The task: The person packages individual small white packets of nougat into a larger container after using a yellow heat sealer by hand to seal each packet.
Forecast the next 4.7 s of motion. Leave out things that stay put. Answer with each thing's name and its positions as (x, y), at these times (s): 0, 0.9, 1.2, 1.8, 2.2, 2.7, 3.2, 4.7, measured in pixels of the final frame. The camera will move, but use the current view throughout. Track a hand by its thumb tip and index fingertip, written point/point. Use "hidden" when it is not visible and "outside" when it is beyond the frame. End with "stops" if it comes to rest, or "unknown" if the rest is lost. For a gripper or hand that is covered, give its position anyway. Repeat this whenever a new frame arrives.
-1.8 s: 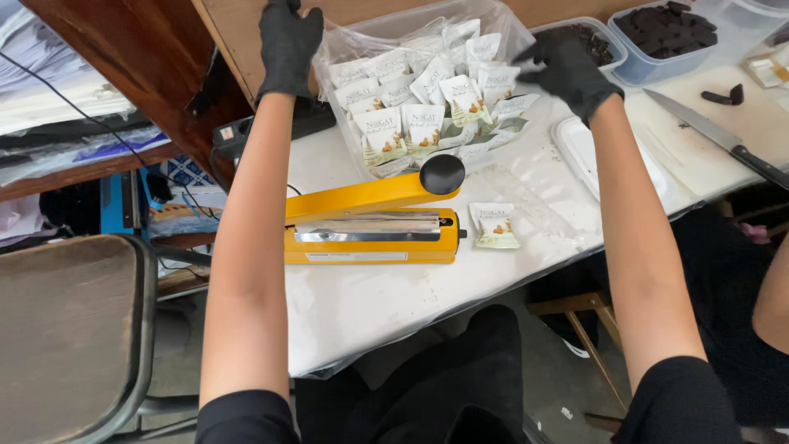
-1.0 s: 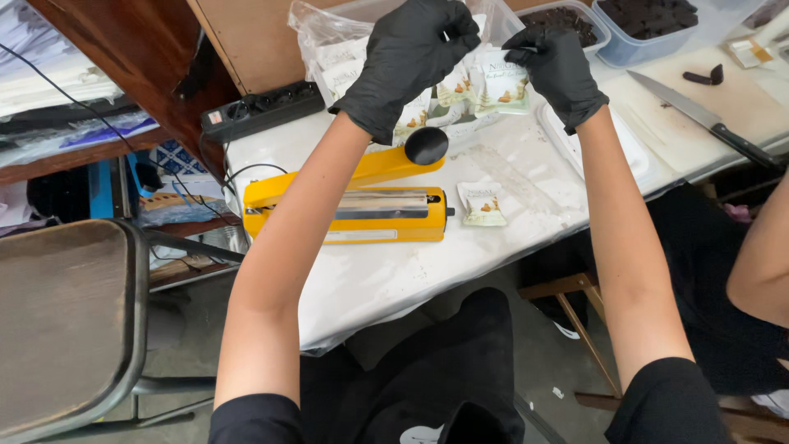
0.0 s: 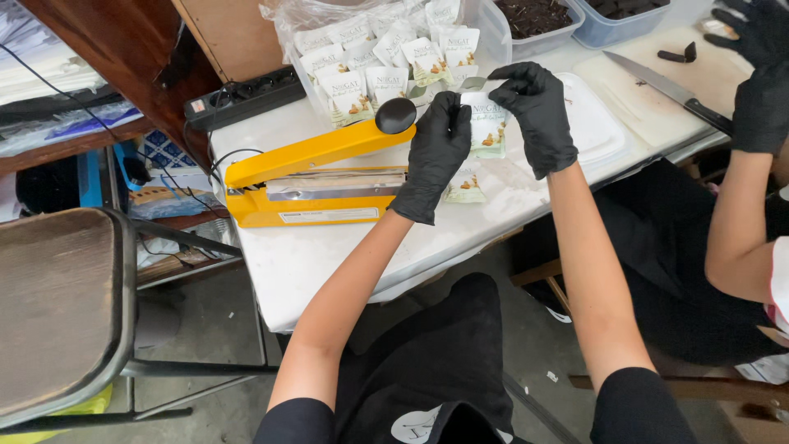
white nougat packet: (485, 126) (494, 143) (479, 153) (482, 143) (465, 153) (459, 154) (456, 175) (366, 218)
left hand: (465, 109)/(460, 111) (474, 122)/(463, 117) (466, 126)/(455, 130) (460, 134)/(451, 141) (442, 131)/(439, 131) (443, 137)/(435, 127) (435, 167)/(425, 156) (342, 192)/(343, 194)
right hand: (492, 95)/(493, 76) (499, 114)/(514, 104) (493, 118)/(503, 114) (498, 113)/(506, 110) (481, 145)/(490, 149) (476, 145)/(486, 137) (473, 155)/(479, 159) (376, 196)/(385, 206)

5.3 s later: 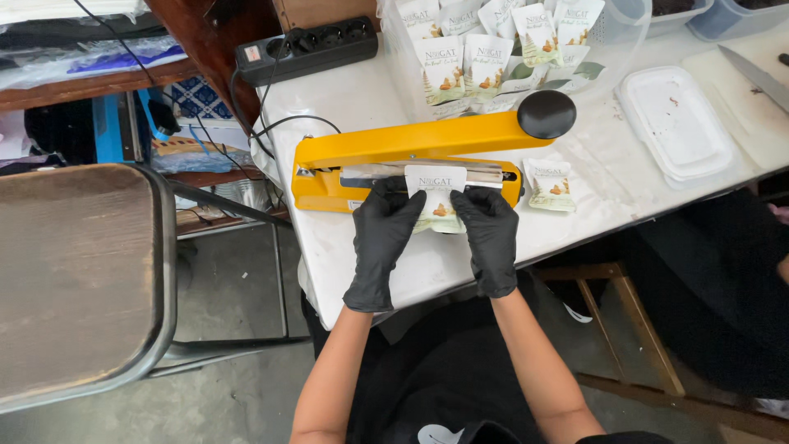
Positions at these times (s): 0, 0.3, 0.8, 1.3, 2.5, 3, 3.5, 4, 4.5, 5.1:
left hand: (425, 194)/(407, 185) (425, 202)/(404, 172) (421, 197)/(401, 182) (418, 194)/(400, 198) (428, 196)/(405, 202) (454, 227)/(434, 181) (428, 224)/(432, 185) (427, 225)/(432, 185) (432, 221)/(429, 185) (436, 218)/(430, 184)
right hand: (451, 193)/(463, 193) (447, 202)/(466, 193) (449, 201)/(469, 186) (463, 215)/(450, 181) (456, 212)/(460, 186) (460, 212)/(458, 175) (598, 146)/(581, 131) (514, 118)/(515, 98) (508, 149)/(517, 142) (505, 158)/(510, 149)

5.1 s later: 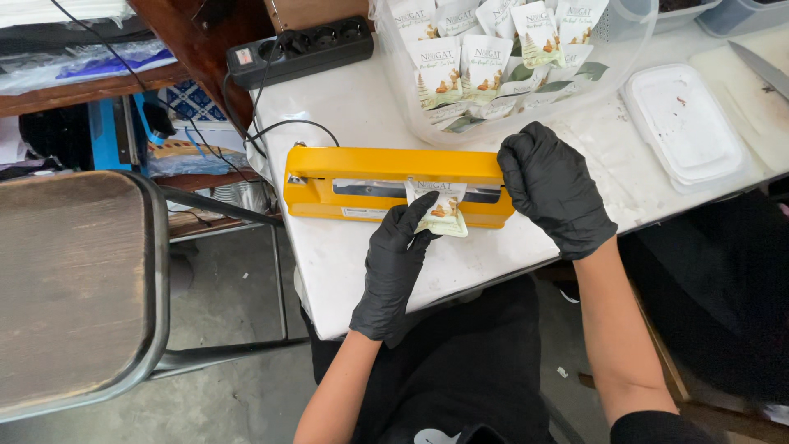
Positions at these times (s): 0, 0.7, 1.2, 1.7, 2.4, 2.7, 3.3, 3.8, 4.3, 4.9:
white nougat packet: (438, 206) (437, 206) (437, 207) (437, 207) (422, 205) stops
left hand: (434, 228)/(428, 193) (435, 228)/(427, 194) (435, 227)/(428, 194) (434, 229)/(429, 193) (492, 197)/(492, 158) (482, 205)/(494, 159) (468, 208)/(486, 156) (458, 206)/(484, 157) stops
right hand: (506, 167)/(511, 157) (505, 164)/(508, 160) (506, 166)/(508, 159) (503, 165)/(505, 150) (503, 168)/(501, 156) (509, 167)/(496, 146) (543, 182)/(524, 153) (559, 192)/(530, 168) (551, 191)/(526, 168) (554, 189)/(525, 172)

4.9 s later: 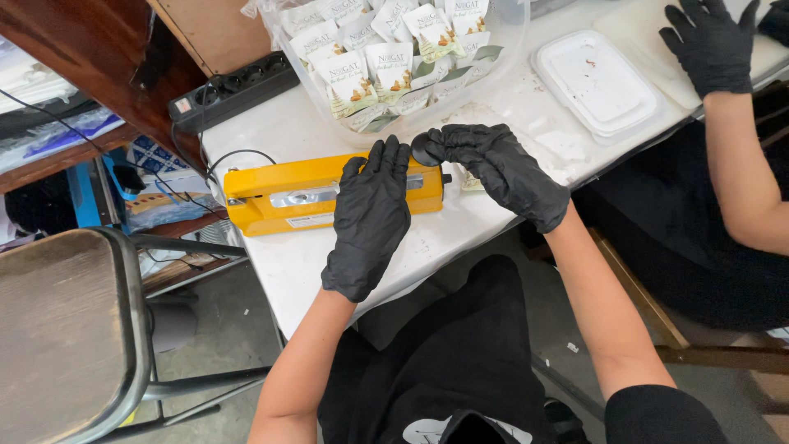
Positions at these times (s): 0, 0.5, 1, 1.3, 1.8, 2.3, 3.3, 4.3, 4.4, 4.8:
white nougat packet: (349, 200) (349, 200) (349, 200) (363, 200) (365, 199) (361, 195) (365, 193) (373, 195) (370, 193) (364, 189)
left hand: (394, 197)/(404, 149) (395, 197)/(404, 149) (348, 213)/(318, 195) (346, 216)/(335, 213) (362, 206)/(334, 200) (361, 200)/(339, 191) (370, 192)/(355, 191) (365, 217)/(380, 183) (357, 211)/(372, 185) (354, 203)/(342, 186)
right hand: (450, 160)/(426, 150) (450, 161)/(431, 158) (405, 122)/(414, 120) (400, 115)/(401, 106) (411, 196)/(420, 209) (373, 199)/(372, 212) (377, 194)/(376, 205) (410, 184)/(412, 186) (401, 187)/(404, 176) (378, 196)/(365, 173)

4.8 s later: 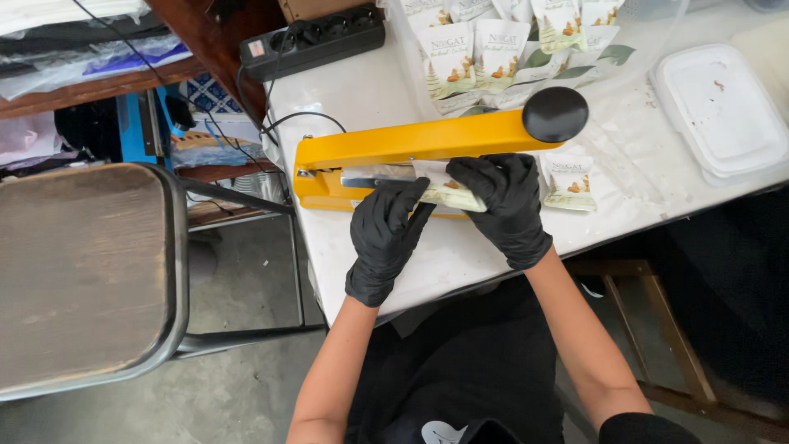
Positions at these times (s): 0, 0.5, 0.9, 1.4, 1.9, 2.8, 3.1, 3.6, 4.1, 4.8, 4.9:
white nougat packet: (446, 187) (457, 173) (460, 171) (448, 195) (441, 200) (439, 199) (443, 198) (449, 198) (463, 205) (489, 228) (488, 227)
left hand: (429, 199)/(424, 180) (463, 222)/(423, 180) (490, 222)/(443, 176) (425, 206)/(389, 180) (433, 198)/(411, 192) (435, 193)/(415, 186) (439, 202)/(420, 190) (446, 209)/(425, 190) (450, 216)/(433, 197) (468, 228)/(459, 203) (469, 226)/(462, 197)
right hand: (454, 194)/(449, 168) (453, 170)/(469, 153) (476, 174)/(479, 142) (476, 209)/(453, 199) (434, 156)/(437, 134) (424, 161)/(444, 150) (429, 173)/(443, 153) (467, 141)/(473, 110) (484, 174)/(489, 156) (516, 216)/(522, 216) (519, 212)/(531, 221)

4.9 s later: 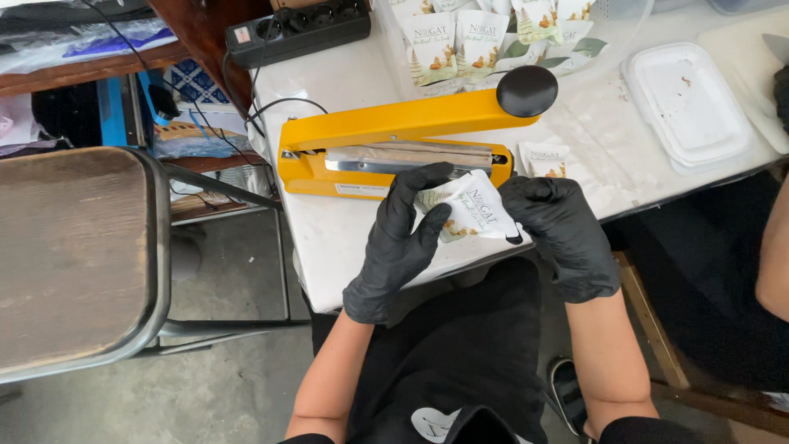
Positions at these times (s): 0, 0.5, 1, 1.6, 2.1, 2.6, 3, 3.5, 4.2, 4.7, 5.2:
white nougat packet: (470, 208) (474, 203) (476, 206) (480, 215) (478, 213) (476, 207) (474, 199) (469, 191) (477, 199) (483, 199) (463, 198)
left hand: (450, 204)/(443, 174) (452, 196)/(473, 201) (508, 222)/(480, 206) (512, 229)/(495, 211) (508, 228)/(490, 202) (509, 234)/(492, 196) (502, 213)/(491, 192) (489, 207)/(485, 205) (497, 216)/(486, 203) (484, 212)/(489, 195) (488, 188)/(479, 181)
right hand: (499, 195)/(511, 204) (489, 205)/(490, 205) (499, 203)/(497, 187) (490, 201)/(490, 206) (489, 220)/(499, 219) (501, 204)/(490, 207) (489, 215)/(497, 199) (488, 203)/(499, 196) (490, 207)/(501, 205) (501, 195)/(514, 190) (485, 200)/(495, 198)

